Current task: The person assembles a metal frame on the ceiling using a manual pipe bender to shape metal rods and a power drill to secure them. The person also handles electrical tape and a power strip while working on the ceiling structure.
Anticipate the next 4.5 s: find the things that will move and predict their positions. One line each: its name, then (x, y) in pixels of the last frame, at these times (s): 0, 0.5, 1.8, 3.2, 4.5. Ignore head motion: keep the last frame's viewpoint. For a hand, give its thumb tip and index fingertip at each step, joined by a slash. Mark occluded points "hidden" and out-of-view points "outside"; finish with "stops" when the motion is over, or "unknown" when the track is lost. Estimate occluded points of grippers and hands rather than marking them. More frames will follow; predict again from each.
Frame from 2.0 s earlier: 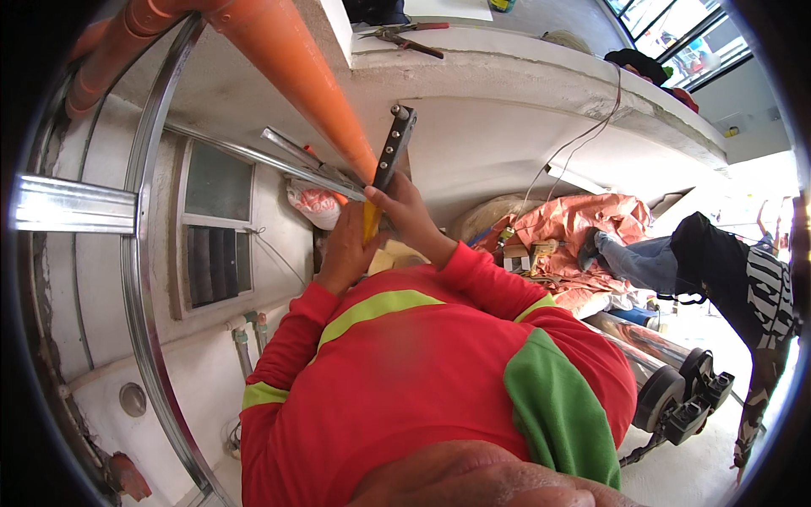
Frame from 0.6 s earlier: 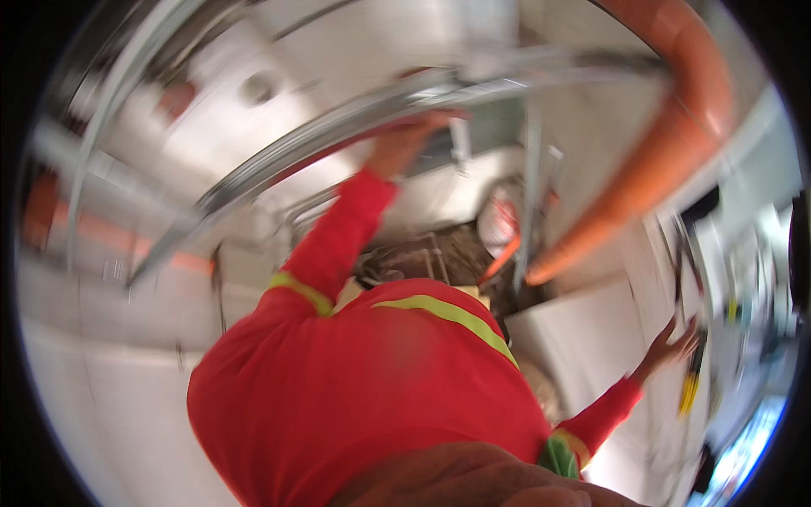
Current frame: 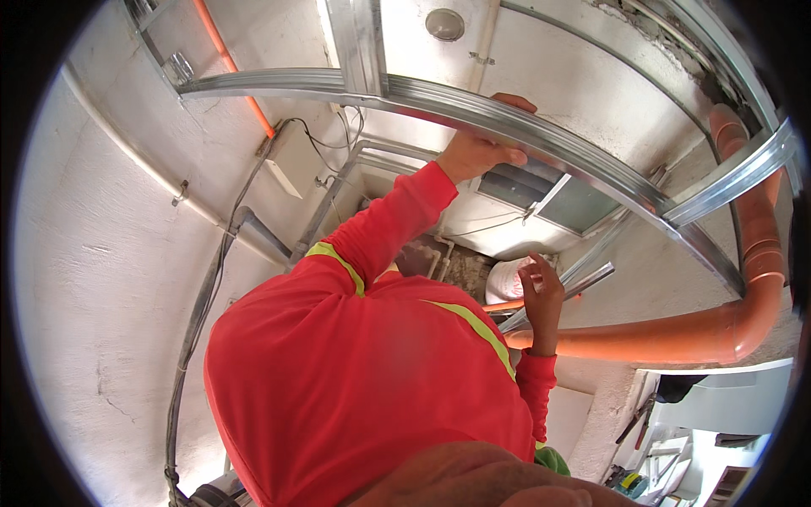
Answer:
left hand: (527, 164)/(527, 110) (544, 148)/(541, 118) (604, 200)/(614, 183) (691, 198)/(698, 192) (690, 153)/(686, 157)
right hand: (524, 270)/(532, 252) (400, 64)/(420, 40) (423, 138)/(439, 99) (628, 191)/(615, 165) (687, 205)/(689, 195)

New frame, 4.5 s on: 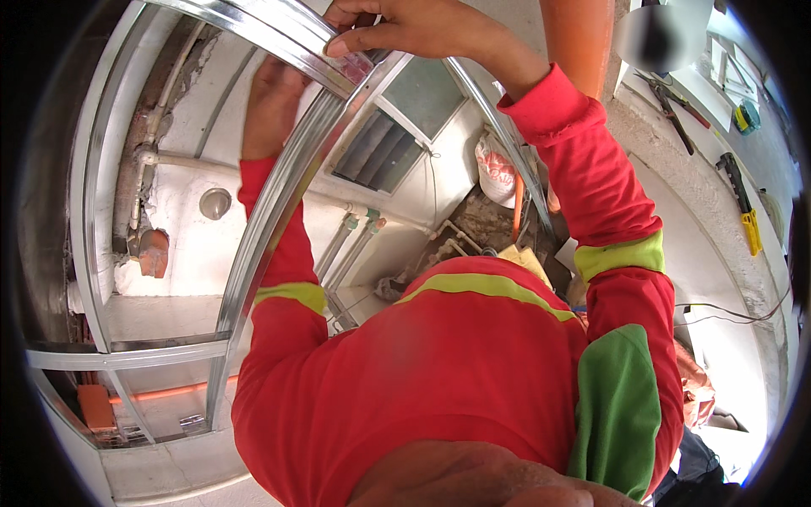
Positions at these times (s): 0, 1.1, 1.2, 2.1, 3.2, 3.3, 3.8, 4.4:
left hand: (263, 56)/(309, 25) (159, 62)/outside (155, 68)/outside (329, 106)/(297, 77) (370, 12)/(383, 19) (386, 44)/(391, 53) (447, 246)/(452, 239) (461, 281)/(466, 265)
right hand: (341, 45)/(335, 36) (322, 127)/(314, 151) (320, 124)/(315, 154) (319, 134)/(338, 164) (366, 182)/(370, 181) (459, 214)/(468, 211) (578, 311)/(578, 314) (541, 347)/(538, 348)

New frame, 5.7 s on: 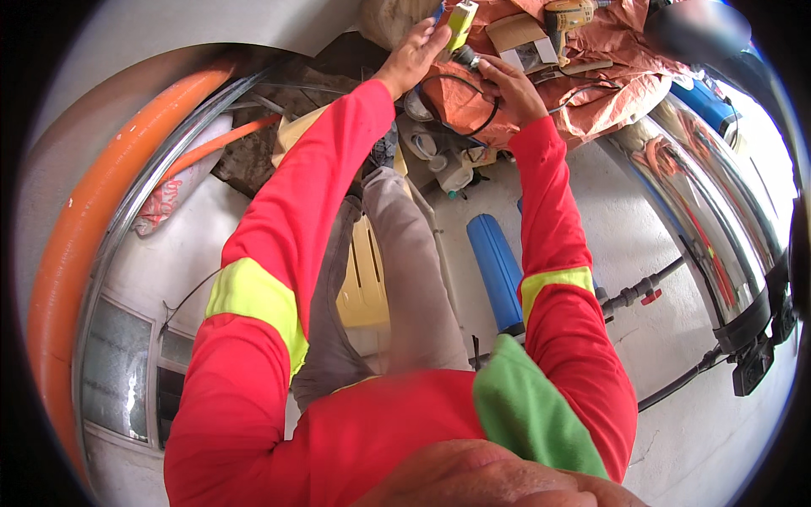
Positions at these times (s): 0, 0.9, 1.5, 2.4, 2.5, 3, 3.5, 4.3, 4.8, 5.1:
white power strip wrapped in yellow tape: (460, 23) (396, 21) (429, 21) (425, 13) (427, 9) outside (406, 10) outside stops
yellow power drill: (569, 18) (569, 18) (569, 18) (569, 18) (569, 18) (556, 33) (561, 30) (610, 235) (385, 458) outside
black electrical plug with cord: (469, 58) (415, 73) (412, 78) (415, 52) (416, 47) (353, 39) (394, 42) (505, 7) stops
left hand: (447, 37)/(433, 23) outside/(411, 14) (422, 25)/(447, 27) (426, 1)/(435, 6) (432, 7)/(432, 10) (391, 1)/(380, 11) outside/(421, 13) (541, 92)/(535, 125) (303, 355)/(336, 280) (261, 471)/(295, 365)
right hand: (482, 64)/(467, 59) (438, 95)/(437, 73) (442, 95)/(438, 81) (433, 74)/(451, 51) (428, 68)/(448, 44) (536, 49)/(557, 43) (552, 37)/(574, 34) (540, 313)/(577, 270) (364, 444)/(402, 395) (355, 488)/(390, 444)

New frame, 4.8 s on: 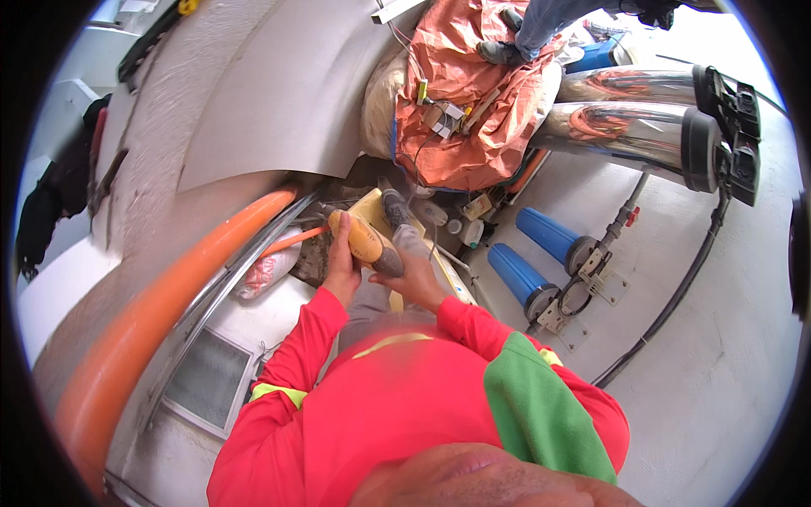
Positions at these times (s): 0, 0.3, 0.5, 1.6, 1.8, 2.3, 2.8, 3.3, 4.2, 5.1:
white power strip wrapped in yellow tape: (422, 93) (422, 93) (422, 93) (422, 93) (422, 93) (422, 93) (397, 107) (369, 108) (377, 100) (382, 98)
yellow power drill: (365, 242) (348, 261) (346, 269) (472, 96) (466, 100) stops
black electrical plug with cord: (430, 101) (430, 101) (430, 101) (430, 101) (430, 101) (424, 105) (401, 119) (436, 95) stops
left hand: (340, 216)/(357, 218) (318, 224)/(338, 220) (312, 232)/(333, 227) (366, 288)/(361, 280) (369, 285)/(364, 278) (384, 178)/(378, 168) (388, 98)/(395, 102) (356, 94)/(373, 99) (362, 82)/(381, 90) (371, 81)/(386, 89)
right hand: (371, 281)/(389, 256) (361, 294)/(378, 265) (362, 301)/(374, 270) (489, 103)/(475, 103) (469, 108)/(473, 111) (425, 111)/(430, 104) (400, 125)/(408, 117) (442, 95)/(445, 87) (396, 96)/(394, 92) (392, 89)/(389, 90)

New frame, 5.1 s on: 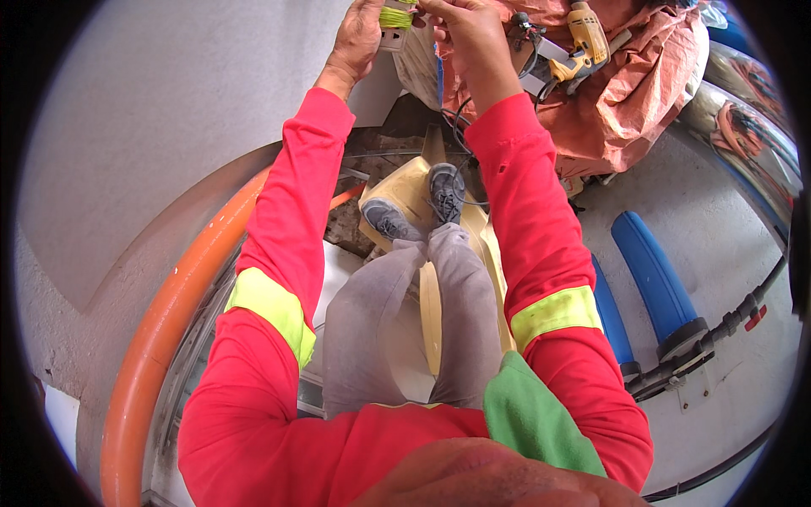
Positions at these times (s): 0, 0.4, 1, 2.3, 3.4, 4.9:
white power strip wrapped in yellow tape: (395, 19) (401, 20) (406, 22) (424, 32) (427, 37) (470, 46)
left hand: outside outside outside/(415, 1) outside/(444, 23) outside/(436, 37) (476, 57)/(469, 33)
right hand: outside/(417, 1) (423, 3)/(423, 15) (428, 5)/(427, 19) outside (459, 3)/outside outside

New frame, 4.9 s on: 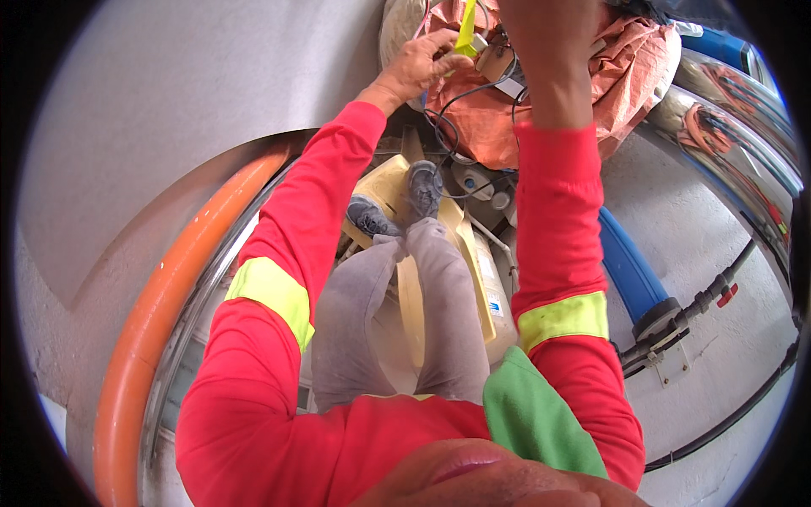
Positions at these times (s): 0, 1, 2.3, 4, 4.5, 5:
white power strip wrapped in yellow tape: (459, 51) (441, 45) (465, 59) (466, 34) (441, 40) (408, 47)
strip of yellow tape: (468, 25) hidden (512, 63) (487, 79) (538, 111) (507, 102)
left hand: (470, 61)/(462, 39) (419, 8)/(470, 53) (454, 26)/(492, 54) (502, 51)/(491, 32) (430, 9)/(462, 22) (392, 26)/(417, 25)
right hand: outside (467, 30)/outside (518, 71)/(519, 70) (492, 53)/(491, 55) (556, 74)/(551, 79) (513, 94)/(521, 92)

